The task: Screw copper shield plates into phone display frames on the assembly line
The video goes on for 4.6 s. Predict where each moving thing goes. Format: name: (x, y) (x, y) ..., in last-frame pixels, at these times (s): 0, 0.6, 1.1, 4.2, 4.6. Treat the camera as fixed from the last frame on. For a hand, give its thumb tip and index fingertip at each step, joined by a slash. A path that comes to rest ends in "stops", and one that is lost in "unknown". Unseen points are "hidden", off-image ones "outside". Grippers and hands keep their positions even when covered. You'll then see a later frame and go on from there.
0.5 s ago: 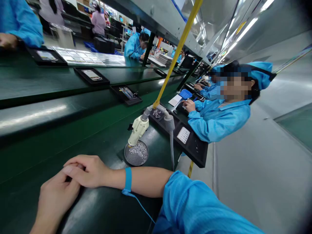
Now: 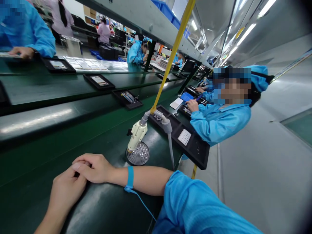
left hand: (85, 169)/(87, 170) (85, 170)/(88, 168) (84, 167)/(87, 168) outside (55, 184)/(47, 202)
right hand: (72, 168)/(71, 166) (72, 167)/(70, 166) (72, 166)/(71, 165) outside/(43, 228) (69, 186)/(66, 190)

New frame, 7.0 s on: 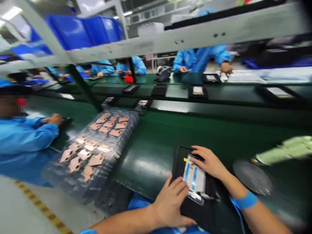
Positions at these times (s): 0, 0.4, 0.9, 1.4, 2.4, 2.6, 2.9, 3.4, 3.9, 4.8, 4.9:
copper shield plate: hidden hidden (97, 160) (102, 154) (198, 151) (199, 151) (198, 150) (200, 150) (201, 150) stops
left hand: (196, 227)/(191, 190) outside/(191, 193) (148, 183)/(150, 174) (98, 161)/(105, 154) (189, 170)/(191, 166) (190, 170)/(192, 166) (190, 169)/(193, 166) (191, 169)/(195, 160) (192, 169)/(195, 159) (192, 166)/(193, 154) (192, 166)/(193, 153)
right hand: (192, 159)/(192, 156) (193, 160)/(192, 159) (190, 163)/(194, 159) (192, 160)/(194, 157) (204, 155)/(199, 153) stops

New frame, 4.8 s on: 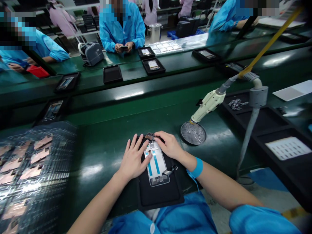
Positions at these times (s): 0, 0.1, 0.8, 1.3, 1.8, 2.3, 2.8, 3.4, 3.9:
left hand: (151, 154)/(149, 141) (151, 154)/(149, 141) (145, 148)/(143, 143) (147, 145)/(143, 144) (148, 143)/(145, 146) (152, 143)/(148, 145) (150, 143)/(148, 144) (152, 156)/(150, 149) (163, 185)/(163, 169)

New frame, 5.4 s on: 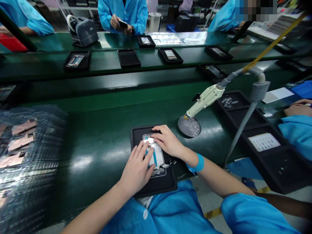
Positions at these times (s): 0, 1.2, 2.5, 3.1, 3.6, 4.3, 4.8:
copper shield plate: (150, 139) (149, 141) (159, 134) stops
pale green electric screwdriver: (207, 99) (207, 99) (206, 99) (205, 101) (205, 102) (209, 102) (166, 115)
left hand: (153, 163)/(155, 149) (157, 163)/(155, 147) (158, 147)/(160, 132) (161, 148)/(162, 135) (161, 148)/(162, 134) (162, 147)/(162, 135) (164, 149)/(163, 136)
right hand: (155, 138)/(150, 137) (155, 145)/(148, 142) (193, 97)/(196, 93) (193, 100)/(197, 97) (193, 100)/(198, 97) (198, 99)/(204, 97) (158, 117)/(163, 110)

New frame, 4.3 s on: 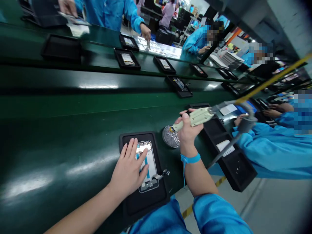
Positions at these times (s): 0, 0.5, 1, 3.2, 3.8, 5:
pale green electric screwdriver: (196, 118) (158, 136) (153, 138) (184, 118) (200, 121) hidden
black tray holding a phone display frame: (179, 86) (179, 86) (179, 86) (179, 86) (179, 86) (137, 161)
left hand: (148, 164)/(148, 149) (150, 166)/(148, 150) (150, 166)/(148, 150) (116, 136)/(115, 131) (168, 107)/(166, 103) outside/(128, 216)
right hand: (185, 114)/(189, 112) (148, 135)/(154, 126) (143, 138)/(148, 129) (172, 116)/(173, 114) (186, 123)/(187, 120) (151, 160)/(146, 151)

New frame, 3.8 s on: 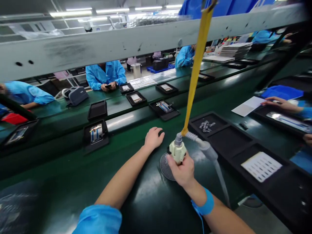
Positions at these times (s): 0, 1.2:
black tray holding a phone display frame: (164, 109) (138, 223)
left hand: (163, 133)/(161, 130) outside
right hand: (168, 155)/(171, 151) (141, 205)/(140, 192)

